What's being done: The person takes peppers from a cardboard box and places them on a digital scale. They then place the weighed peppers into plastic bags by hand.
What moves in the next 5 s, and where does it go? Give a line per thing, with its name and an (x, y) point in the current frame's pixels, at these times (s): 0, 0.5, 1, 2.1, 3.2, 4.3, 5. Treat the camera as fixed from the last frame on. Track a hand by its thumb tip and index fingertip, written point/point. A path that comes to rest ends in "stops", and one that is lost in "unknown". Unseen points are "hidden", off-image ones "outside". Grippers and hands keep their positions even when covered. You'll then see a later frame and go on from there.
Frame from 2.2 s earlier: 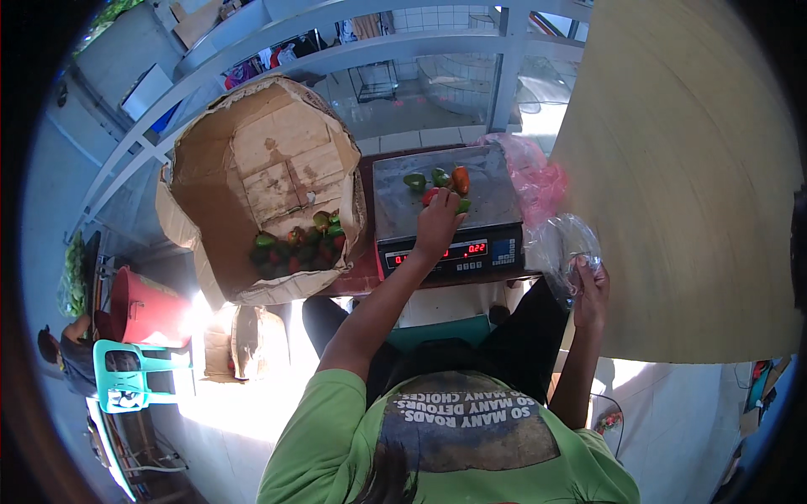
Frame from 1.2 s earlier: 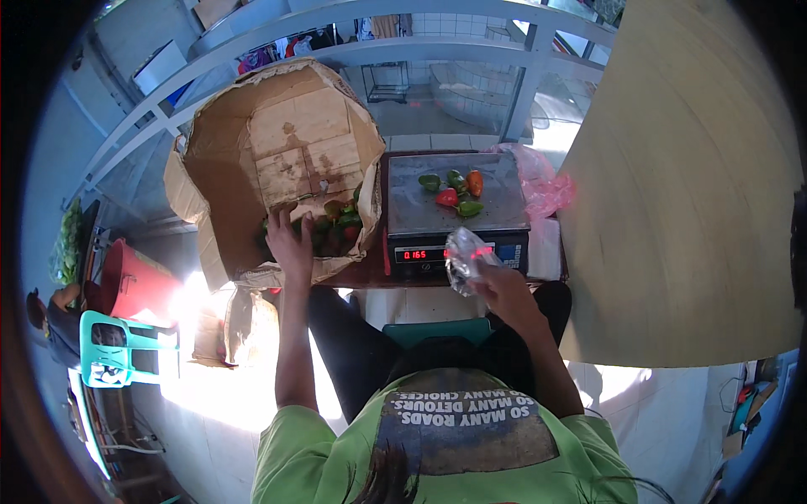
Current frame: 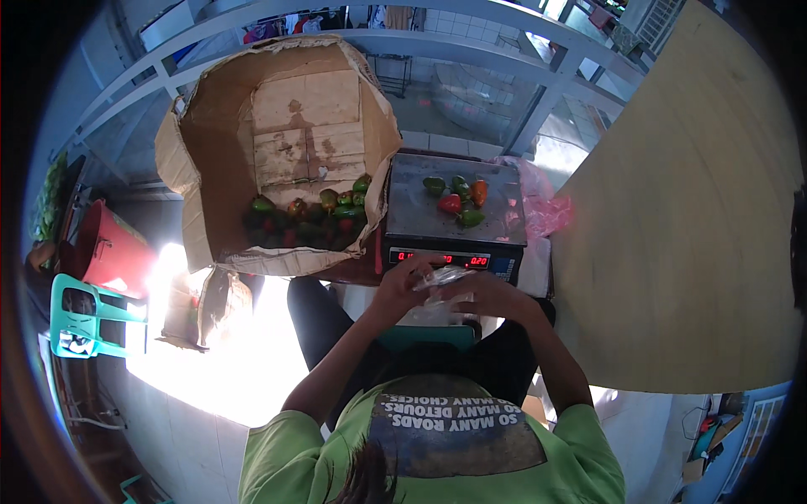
clear plastic bag: (444, 290) (421, 310) (407, 311) (422, 282) (430, 259) (454, 229) (443, 257)
handful of red and green peppers: (456, 202) (450, 199) (450, 199) (483, 161) (459, 281) (474, 259) (449, 266)
left hand: (433, 288)/(436, 262) (402, 311)/(417, 307) (394, 301)/(405, 296) (406, 278)/(412, 268) (429, 306)/(437, 289) (428, 285)/(427, 279) (441, 254)/(437, 255)
right hand: (461, 302)/(449, 296) (449, 218)/(457, 183) (448, 209)/(459, 192) (476, 173)/(491, 160) (485, 257)/(459, 253) (507, 243)/(473, 230) (435, 257)/(437, 247)

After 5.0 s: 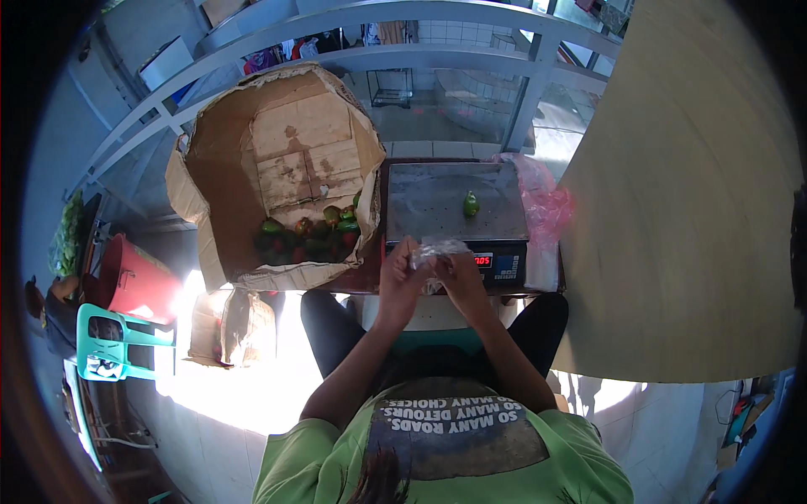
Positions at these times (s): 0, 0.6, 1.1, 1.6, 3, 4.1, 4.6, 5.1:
clear plastic bag: (438, 261) (418, 266) (424, 262) (414, 255) (417, 246) (421, 248) (439, 227) (448, 232)
handful of red and green peppers: (440, 268) (416, 276) (422, 268) hidden (412, 277) (409, 277) (460, 268) (459, 287)
green pepper: (470, 204) (470, 201) (487, 198) hidden hidden hidden hidden hidden
left hand: (432, 257)/(429, 258) (385, 228)/(388, 253) (399, 223)/(406, 253) (403, 222)/(404, 252) (404, 220)/(406, 222) (431, 214)/(420, 196) (451, 259)/(448, 233) (470, 253)/(470, 259)
right hand: (432, 262)/(433, 252) (468, 203)/(468, 186) (481, 211)/(488, 193) (416, 269)/(410, 252) (448, 235)/(447, 227) (431, 234)/(430, 218) (436, 217)/(434, 220) (445, 216)/(444, 195)

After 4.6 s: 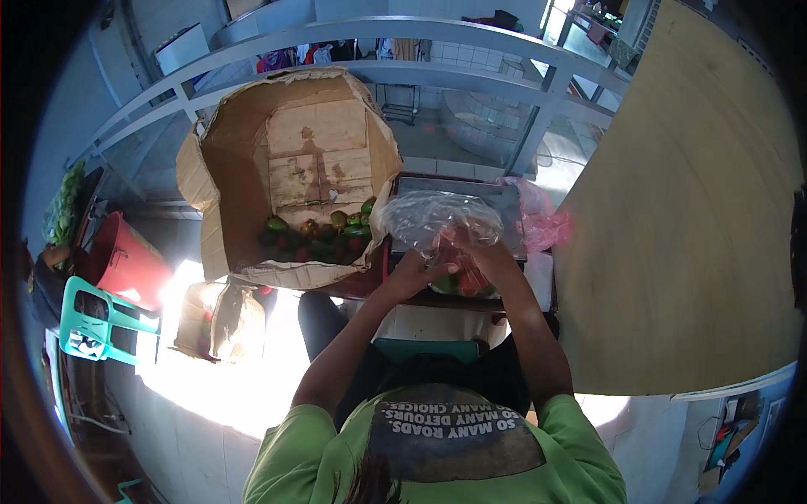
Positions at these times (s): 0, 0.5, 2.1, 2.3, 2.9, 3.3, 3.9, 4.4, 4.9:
clear plastic bag: (448, 239) (455, 244) (461, 288) (454, 284) (461, 295) (472, 279) (464, 246) (470, 299) (482, 263)
handful of red and green peppers: (464, 280) (462, 297) hidden hidden hidden (447, 300) (468, 245) (469, 309) (483, 264)
left hand: (456, 271)/(453, 247) (475, 266)/(472, 272) (455, 283)/(453, 267) (445, 290)/(446, 275) (429, 297)/(437, 285) (457, 286)/(456, 274) (467, 241)/(456, 240) (480, 282)/(472, 278) (474, 233)/(472, 234)
right hand: (448, 229)/(444, 232) (455, 229)/(455, 209) (471, 259)/(462, 239) (468, 283)/(469, 269) (516, 303)/(523, 301) (537, 266)/(537, 263) (452, 297)/(451, 292) (499, 256)/(492, 254) (492, 274)/(467, 262)

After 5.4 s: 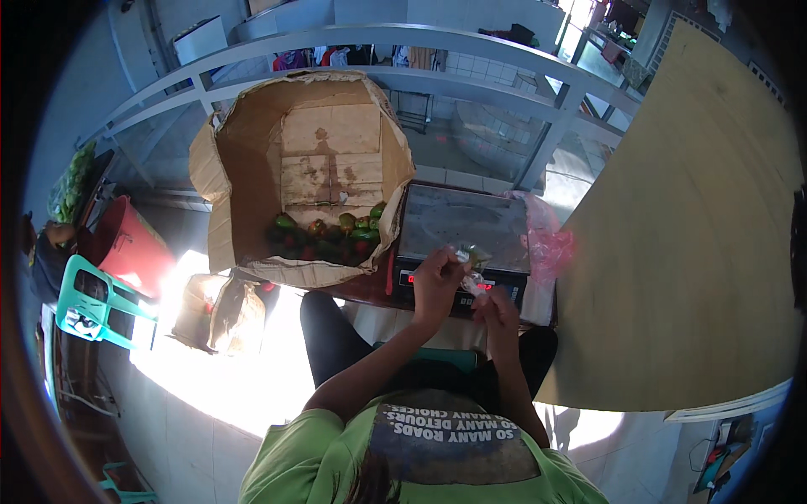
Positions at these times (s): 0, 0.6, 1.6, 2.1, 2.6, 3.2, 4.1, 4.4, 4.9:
clear plastic bag: (472, 270) (479, 286) (484, 291) (500, 329) (496, 294) (511, 339) (490, 310) stops
handful of red and green peppers: (472, 262) (474, 292) (488, 321) (495, 337) (497, 296) (510, 347) (488, 320) stops
left hand: (466, 264)/(457, 265) (466, 270)/(458, 269) (477, 281)/(468, 278) (495, 308)/(493, 303) (477, 266)/(472, 274) (513, 302)/(509, 296) (492, 291)/(491, 284) (498, 295)/(498, 274) (488, 290)/(492, 274)
right hand: (480, 299)/(471, 300) (484, 296)/(484, 284) (495, 298)/(497, 284) (510, 303)/(509, 296) (481, 300)/(466, 304) (512, 298)/(502, 290) (507, 275)/(506, 287) (509, 274)/(510, 273) (502, 283)/(508, 279)

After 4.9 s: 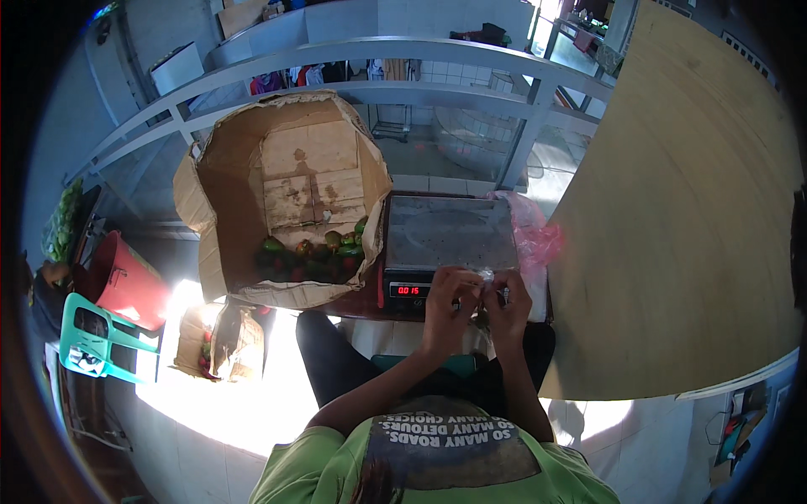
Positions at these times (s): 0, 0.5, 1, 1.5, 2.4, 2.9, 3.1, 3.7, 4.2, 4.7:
clear plastic bag: (482, 309) (477, 322) (480, 318) (477, 330) (551, 462) hidden hidden hidden hidden hidden
handful of red and green peppers: (481, 327) (477, 329) (481, 320) (477, 332) (548, 464) hidden hidden hidden hidden hidden
left hand: (476, 293)/(478, 278) (477, 290)/(476, 281) (474, 283)/(473, 275) (489, 295)/(494, 288) (325, 239)/(324, 241) (331, 268)/(324, 274) (337, 291)/(330, 295) (340, 286)/(334, 285) stops
right hand: (489, 286)/(495, 281) (484, 293)/(487, 289) (493, 287)/(502, 282) (492, 301)/(492, 289) (555, 453)/(555, 454) (559, 447)/(560, 450) (564, 439)/(565, 441) (547, 377)/(547, 380) (547, 263)/(547, 263) (530, 264)/(537, 256)

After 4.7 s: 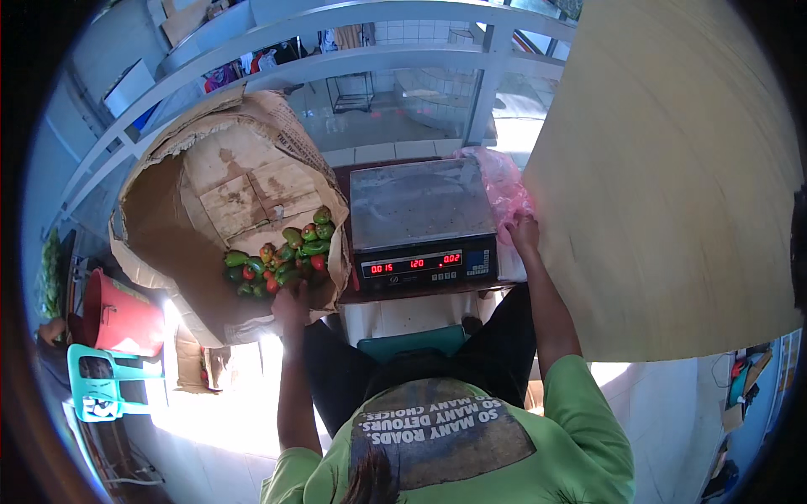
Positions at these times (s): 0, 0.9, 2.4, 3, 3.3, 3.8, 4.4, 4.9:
clear plastic bag: hidden hidden (564, 212) (453, 259) (414, 259) (420, 292) (401, 294) (421, 315)
left hand: (303, 281)/(299, 281) (298, 273)/(292, 271) (277, 268)/(281, 262) (432, 306)/(430, 269) (387, 295)/(414, 267) (416, 316)/(427, 293) (394, 303)/(379, 254) (389, 279)/(387, 263)
right hand: (508, 223)/(515, 213) (513, 247)/(516, 247) (600, 165)/(593, 170) (404, 311)/(400, 293) (474, 264)/(489, 231) (424, 253)/(419, 234) (414, 271)/(420, 271) (422, 262)/(439, 273)

